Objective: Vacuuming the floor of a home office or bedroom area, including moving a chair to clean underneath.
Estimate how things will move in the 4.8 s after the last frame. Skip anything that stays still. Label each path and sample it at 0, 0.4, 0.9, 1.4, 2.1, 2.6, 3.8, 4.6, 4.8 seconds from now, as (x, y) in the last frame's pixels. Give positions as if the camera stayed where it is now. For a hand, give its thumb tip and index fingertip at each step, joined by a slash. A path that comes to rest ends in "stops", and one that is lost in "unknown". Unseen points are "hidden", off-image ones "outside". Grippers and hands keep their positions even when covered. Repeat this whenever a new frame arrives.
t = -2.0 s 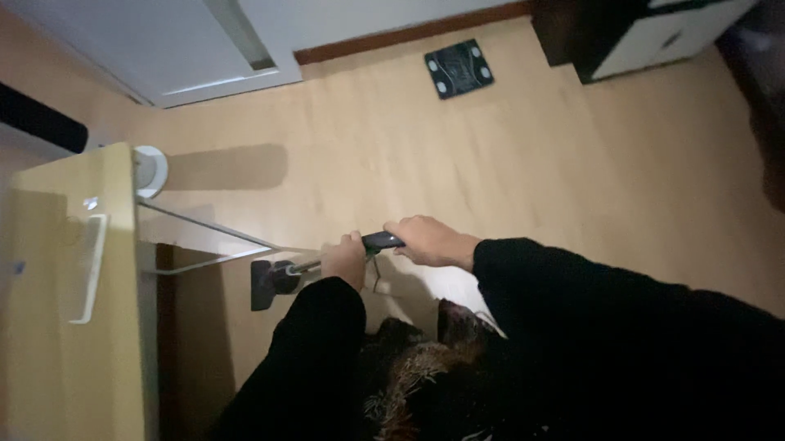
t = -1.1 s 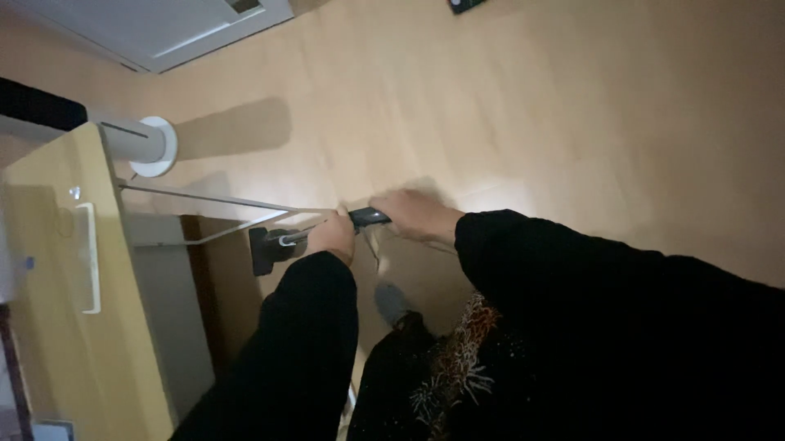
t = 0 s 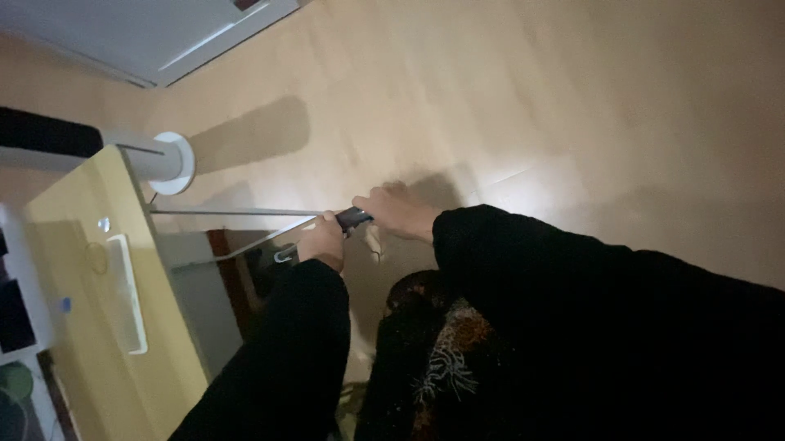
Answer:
black and silver corded stick vacuum: (288, 252) (369, 253) (441, 272) (384, 291) (264, 297) (290, 299) (413, 314) (276, 372) (278, 371)
left hand: (334, 238)/(324, 224) (424, 227)/(410, 217) (503, 254)/(495, 243) (443, 274)/(438, 263) (319, 295)/(311, 282) (346, 302)/(334, 284) (488, 294)/(471, 280) (342, 356)/(334, 340) (348, 362)/(332, 349)
right hand: (373, 215)/(367, 208) (476, 207)/(470, 201) (580, 259)/(575, 255) (508, 285)/(502, 279) (348, 307)/(356, 297) (374, 305)/(384, 300) (558, 313)/(553, 308) (383, 387)/(379, 378) (376, 388)/(381, 381)

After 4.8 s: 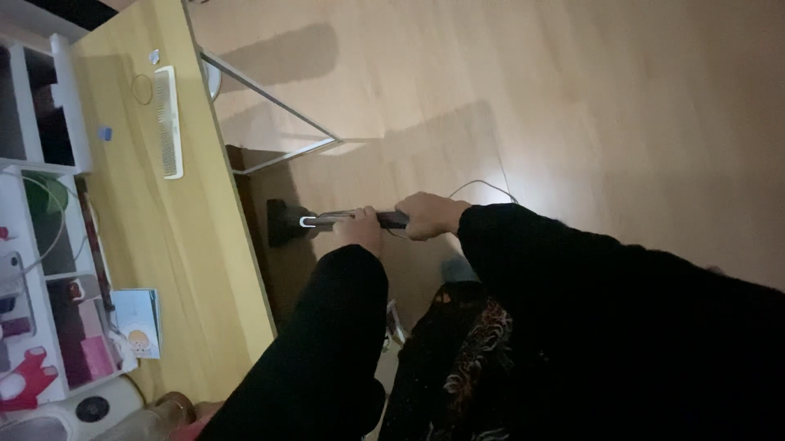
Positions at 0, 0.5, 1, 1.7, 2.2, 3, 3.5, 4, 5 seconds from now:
black and silver corded stick vacuum: (315, 222) (378, 213) (486, 217) (429, 212) (337, 213) (340, 215) (409, 225) (471, 246) (314, 268)
left hand: (378, 230)/(362, 220) (443, 215)/(431, 199) (570, 210)/(551, 198) (513, 212)/(488, 197) (414, 220)/(393, 208) (415, 224)/(394, 212) (498, 237)/(471, 219) (577, 231)/(542, 217) (392, 267)/(374, 253)
right hand: (413, 231)/(416, 227) (495, 213)/(494, 210) (649, 203)/(636, 201) (555, 210)/(557, 206) (444, 215)/(447, 211) (443, 219)/(453, 216) (542, 234)/(545, 232) (655, 232)/(631, 231) (431, 265)/(438, 260)

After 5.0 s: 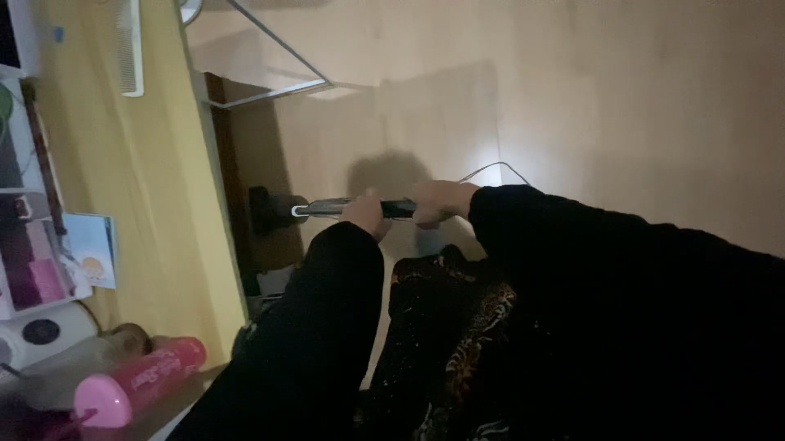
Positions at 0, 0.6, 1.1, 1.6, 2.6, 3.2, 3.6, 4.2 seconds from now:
black and silver corded stick vacuum: (308, 209) (306, 214) (389, 218) (438, 228) (275, 257) (261, 251) (339, 250) (439, 257)
left hand: (386, 223)/(369, 207) (383, 231)/(366, 212) (469, 227)/(458, 209) (533, 229)/(514, 210) (354, 258)/(348, 246) (342, 255)/(333, 243) (423, 251)/(412, 239) (534, 249)/(527, 236)
right hand: (427, 222)/(434, 217) (413, 228)/(427, 222) (523, 228)/(525, 223) (605, 237)/(592, 231) (397, 261)/(407, 252) (378, 257)/(384, 252) (473, 257)/(483, 251) (635, 266)/(617, 261)

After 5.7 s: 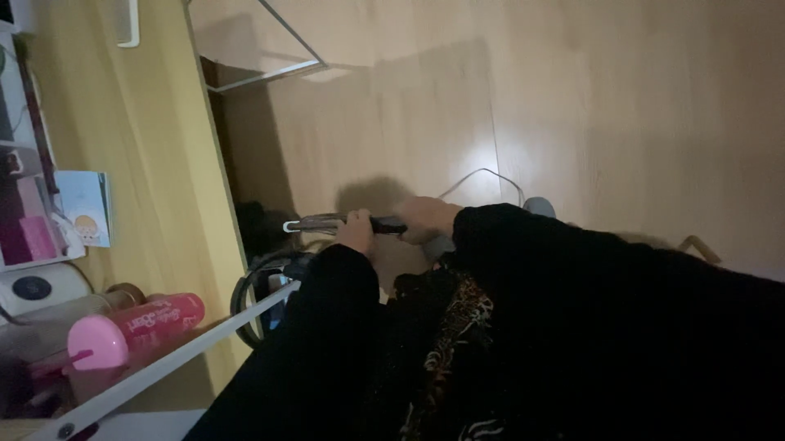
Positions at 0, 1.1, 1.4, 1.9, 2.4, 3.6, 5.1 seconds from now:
black and silver corded stick vacuum: (300, 225) (474, 223) (504, 238) (453, 272) (336, 301) (311, 314) (438, 310)
left hand: (372, 233)/(363, 220) (550, 207)/(546, 197) (591, 226)/(580, 210) (554, 264)/(546, 243) (443, 286)/(433, 271) (394, 302)/(390, 287) (512, 294)/(500, 273)
right hand: (406, 241)/(413, 229) (641, 207)/(631, 199) (674, 228)/(675, 214) (622, 264)/(625, 250) (495, 315)/(482, 289) (454, 320)/(446, 303) (579, 314)/(581, 310)

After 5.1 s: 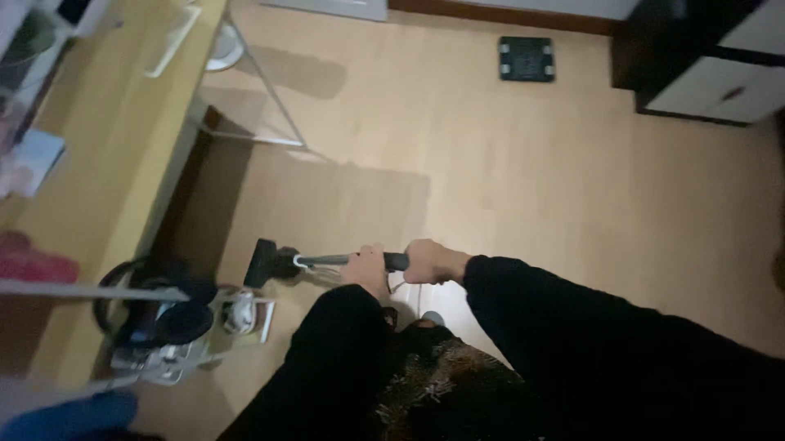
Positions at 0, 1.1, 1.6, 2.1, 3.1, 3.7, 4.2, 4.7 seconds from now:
black and silver corded stick vacuum: (312, 260) (325, 253) (329, 235) (252, 213) (322, 177) (327, 161) (233, 138) (254, 126)
left hand: (381, 276)/(377, 256) (416, 263)/(398, 239) (425, 259)/(412, 235) (332, 238)/(320, 214) (409, 199)/(395, 177) (411, 185)/(400, 166) (307, 158)/(291, 140) (325, 150)/(314, 132)
right hand: (415, 275)/(420, 277) (431, 267)/(440, 261) (441, 267)/(450, 260) (338, 233)/(345, 228) (431, 196)/(431, 193) (435, 183)/(435, 180) (317, 153)/(326, 157) (336, 139)/(344, 141)

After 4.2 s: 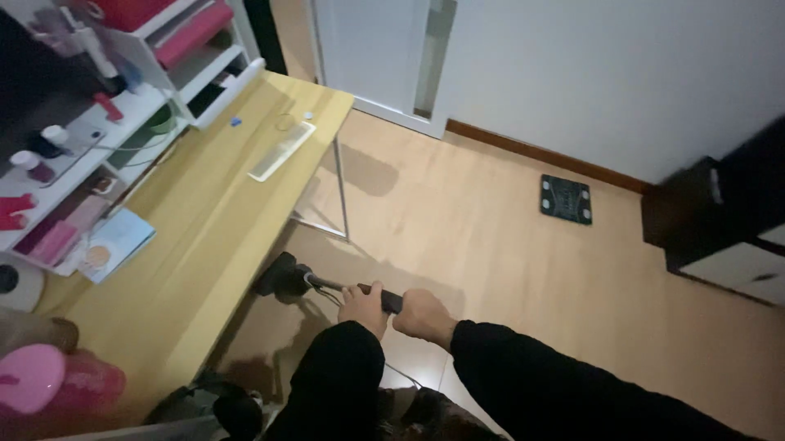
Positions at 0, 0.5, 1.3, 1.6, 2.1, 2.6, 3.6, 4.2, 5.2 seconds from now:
black and silver corded stick vacuum: (320, 282) (345, 274) (504, 308) (467, 284) (361, 229) (363, 217) (563, 279) (504, 246) (541, 251)
left hand: (386, 310)/(374, 288) (406, 305)/(397, 284) (589, 347)/(575, 325) (535, 321)/(524, 298) (413, 257)/(406, 237) (418, 243)/(409, 225) (644, 312)/(632, 292) (558, 276)/(552, 255) (584, 280)/(578, 262)
right hand: (405, 318)/(410, 320) (429, 311)/(435, 311) (640, 358)/(633, 352) (582, 325)/(579, 323) (437, 251)/(442, 253) (437, 238)/(444, 237) (701, 311)/(700, 310) (605, 275)/(601, 272) (634, 286)/(646, 285)

